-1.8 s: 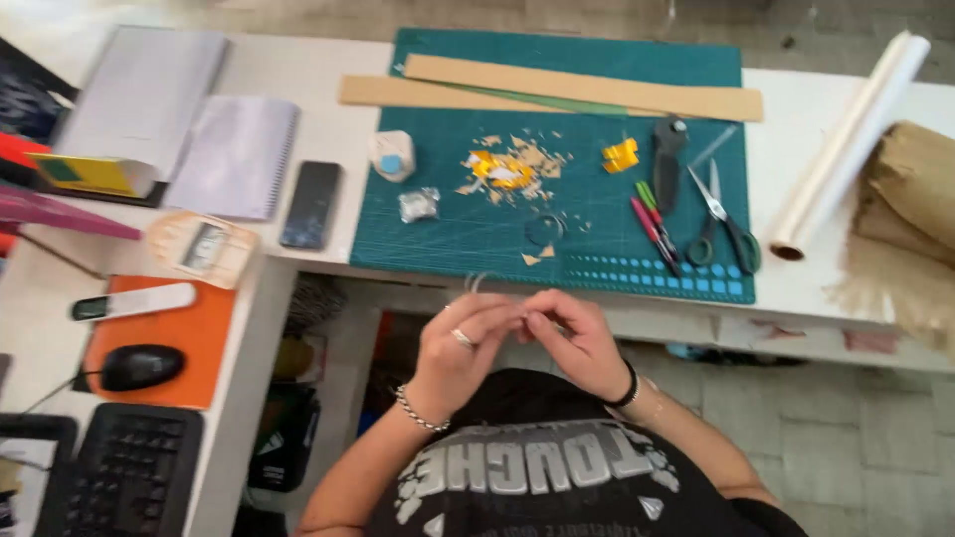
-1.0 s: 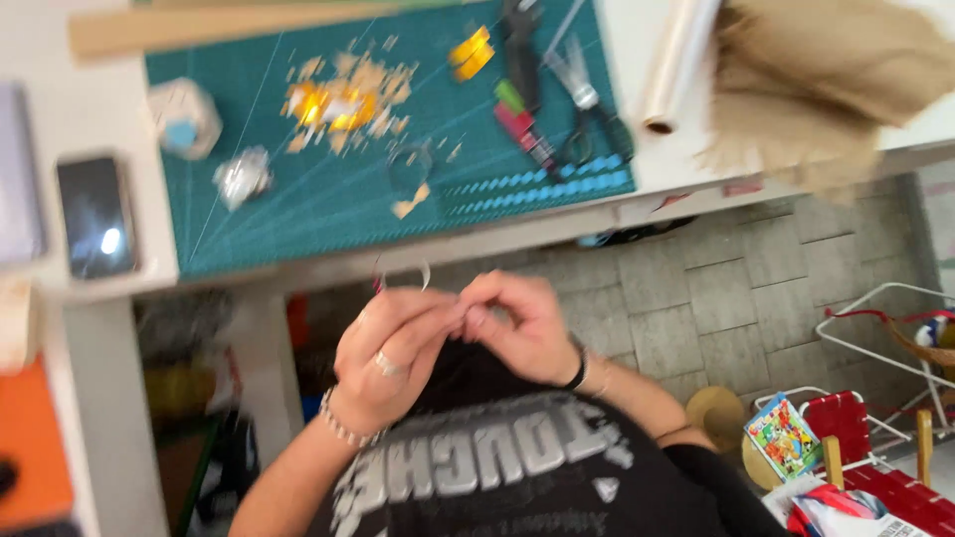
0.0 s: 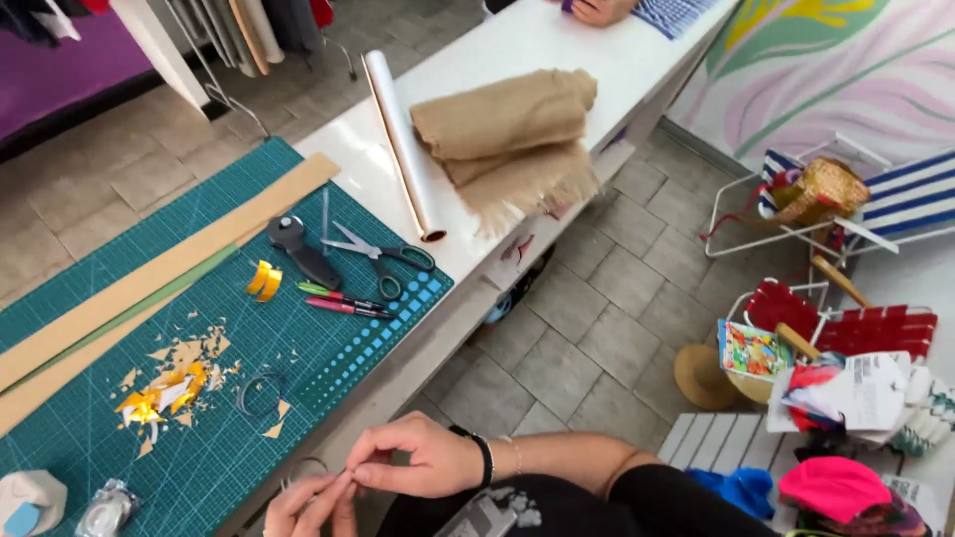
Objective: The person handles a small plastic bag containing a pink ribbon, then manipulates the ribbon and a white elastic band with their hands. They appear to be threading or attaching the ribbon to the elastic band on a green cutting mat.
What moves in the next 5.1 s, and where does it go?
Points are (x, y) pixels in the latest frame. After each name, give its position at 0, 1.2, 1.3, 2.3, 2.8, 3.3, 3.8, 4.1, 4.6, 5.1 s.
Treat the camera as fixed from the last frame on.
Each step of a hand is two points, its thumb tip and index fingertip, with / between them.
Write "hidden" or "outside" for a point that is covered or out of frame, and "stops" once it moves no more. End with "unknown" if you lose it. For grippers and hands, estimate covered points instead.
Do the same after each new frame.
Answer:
curled metallic pink ribbon with white backing: (303, 470) (325, 460) (325, 459) (323, 454) (325, 445) (327, 440) (331, 438) (356, 431) (374, 446) (380, 446)
left hand: (349, 482)/(346, 469) (354, 471)/(353, 469) (355, 477)/(355, 469) (348, 476)/(350, 470) (348, 474)/(349, 470) (349, 467)/(351, 461) (349, 471)/(354, 464) (354, 468)/(365, 465) (366, 469)/(375, 468) (376, 463)/(379, 459)
right hand: (358, 472)/(349, 473) (365, 473)/(360, 473) (367, 474)/(358, 474) (362, 465)/(358, 482) (358, 461)/(353, 478) (360, 458)/(357, 469) (359, 466)/(358, 468) (369, 465)/(380, 466) (381, 465)/(379, 459) (392, 461)/(393, 461)

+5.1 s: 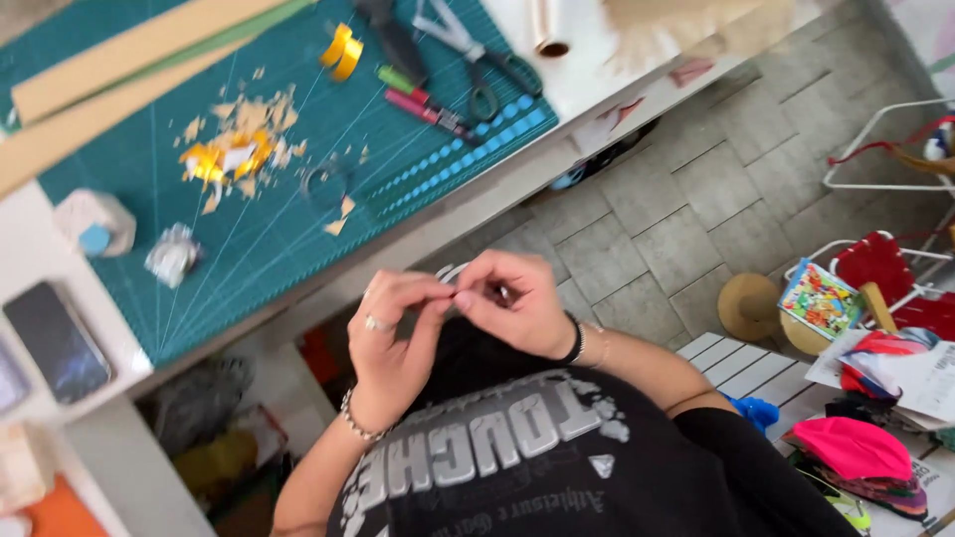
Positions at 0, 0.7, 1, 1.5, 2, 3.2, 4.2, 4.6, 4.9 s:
curled metallic pink ribbon with white backing: (451, 276) (426, 286) (422, 294) (432, 293) (432, 290) (434, 287) (418, 296) stops
left hand: (446, 292)/(450, 289) (442, 310)/(445, 308) (436, 326)/(447, 328) (439, 330)/(451, 332) (439, 325)/(452, 325) stops
right hand: (457, 294)/(457, 294) (447, 315)/(465, 343) (458, 326)/(462, 347) stops

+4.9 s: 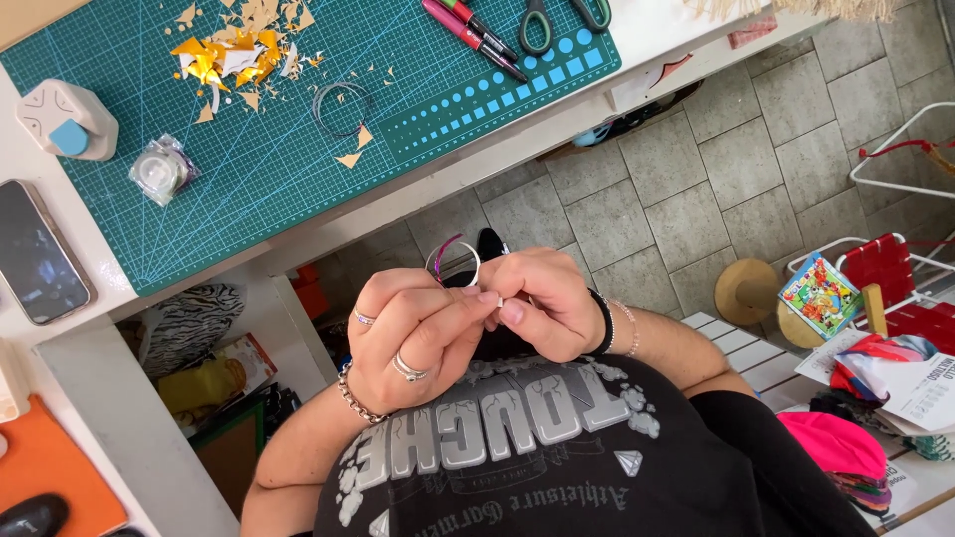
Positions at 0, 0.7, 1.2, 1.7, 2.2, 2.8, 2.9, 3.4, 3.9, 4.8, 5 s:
curled metallic pink ribbon with white backing: (457, 261) (455, 258) (456, 252) (449, 250) (408, 252) (394, 213) (403, 199) (427, 167) (426, 168) stops
left hand: (474, 296)/(489, 295) (475, 294)/(485, 293) (472, 290)/(485, 287) (467, 286)/(479, 287) (433, 295)/(421, 282) outside unknown
right hand: (500, 301)/(497, 322) (498, 299)/(495, 319) (501, 289)/(499, 313) (495, 286)/(496, 313) (472, 278)/(461, 266) (402, 223)/(410, 229) (404, 205)/(404, 202) (417, 155)/(430, 174) (415, 137)/(427, 137) (415, 141)/(415, 129) (417, 140)/(419, 129)

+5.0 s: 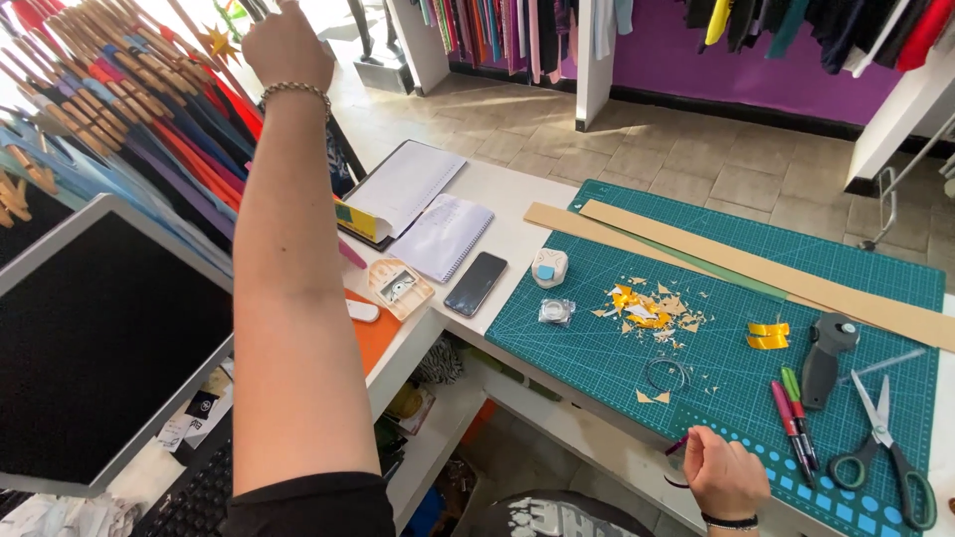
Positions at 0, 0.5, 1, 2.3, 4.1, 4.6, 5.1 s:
left hand: (302, 43)/(287, 14) (256, 81)/(209, 13) (237, 83)/(182, 20) (83, 70)/(130, 74) (620, 461)/(638, 448) (605, 447)/(639, 403) (458, 250)/(410, 207)

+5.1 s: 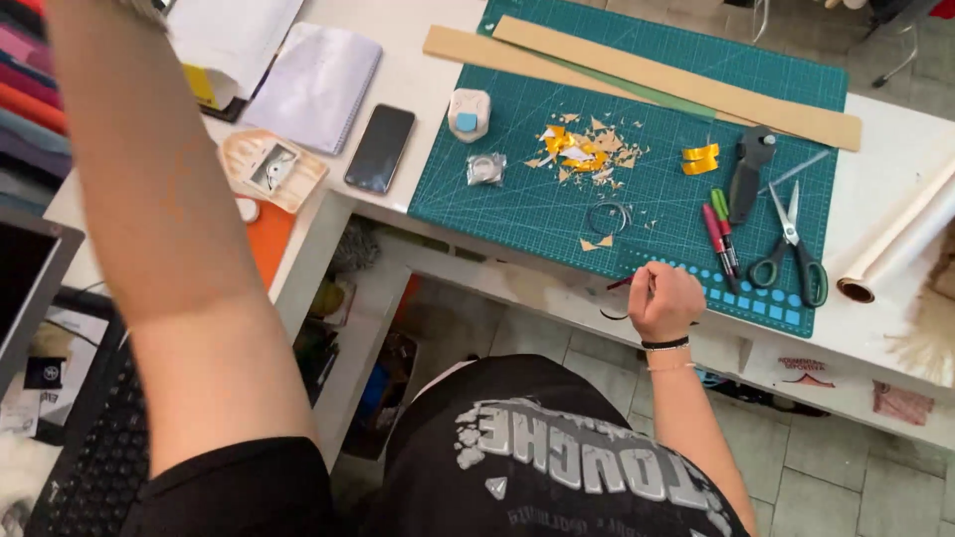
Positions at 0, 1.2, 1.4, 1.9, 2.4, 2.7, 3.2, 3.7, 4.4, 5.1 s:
curled metallic pink ribbon with white backing: (615, 294) (640, 297) (639, 286) (645, 304) (661, 308) (651, 319) (653, 323) stops
left hand: (355, 105)/(258, 37) (632, 335)/(638, 329) (631, 324)/(640, 332) (650, 350)/(652, 347) (652, 358)/(656, 353) (648, 367)/(651, 362) (646, 385)/(647, 372) stops
right hand: (642, 266)/(643, 272) (620, 331)/(626, 328) (639, 330)/(628, 334) (646, 358)/(628, 358) (651, 363)/(635, 366) (650, 374)/(631, 372) (649, 378)/(633, 380) (648, 383)/(631, 388) stops

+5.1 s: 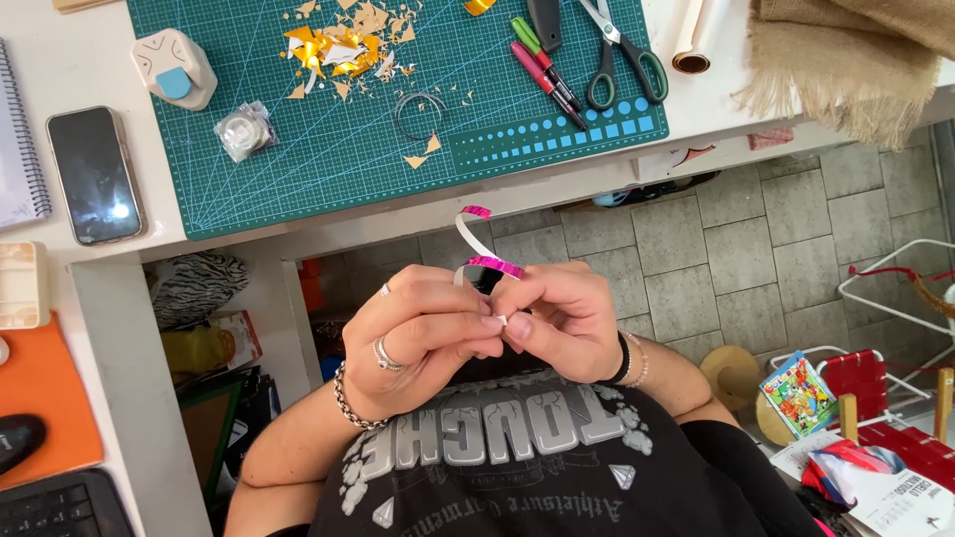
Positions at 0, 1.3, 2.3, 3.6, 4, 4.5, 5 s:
curled metallic pink ribbon with white backing: (485, 257) (500, 236) (496, 261) stops
left hand: (497, 335)/(496, 324) (486, 298)/(491, 294) (484, 299)/(495, 304) (499, 306)/(508, 304) stops
right hand: (512, 313)/(504, 325) (501, 292)/(494, 309) (505, 311)/(497, 345) (520, 306)/(514, 340) stops

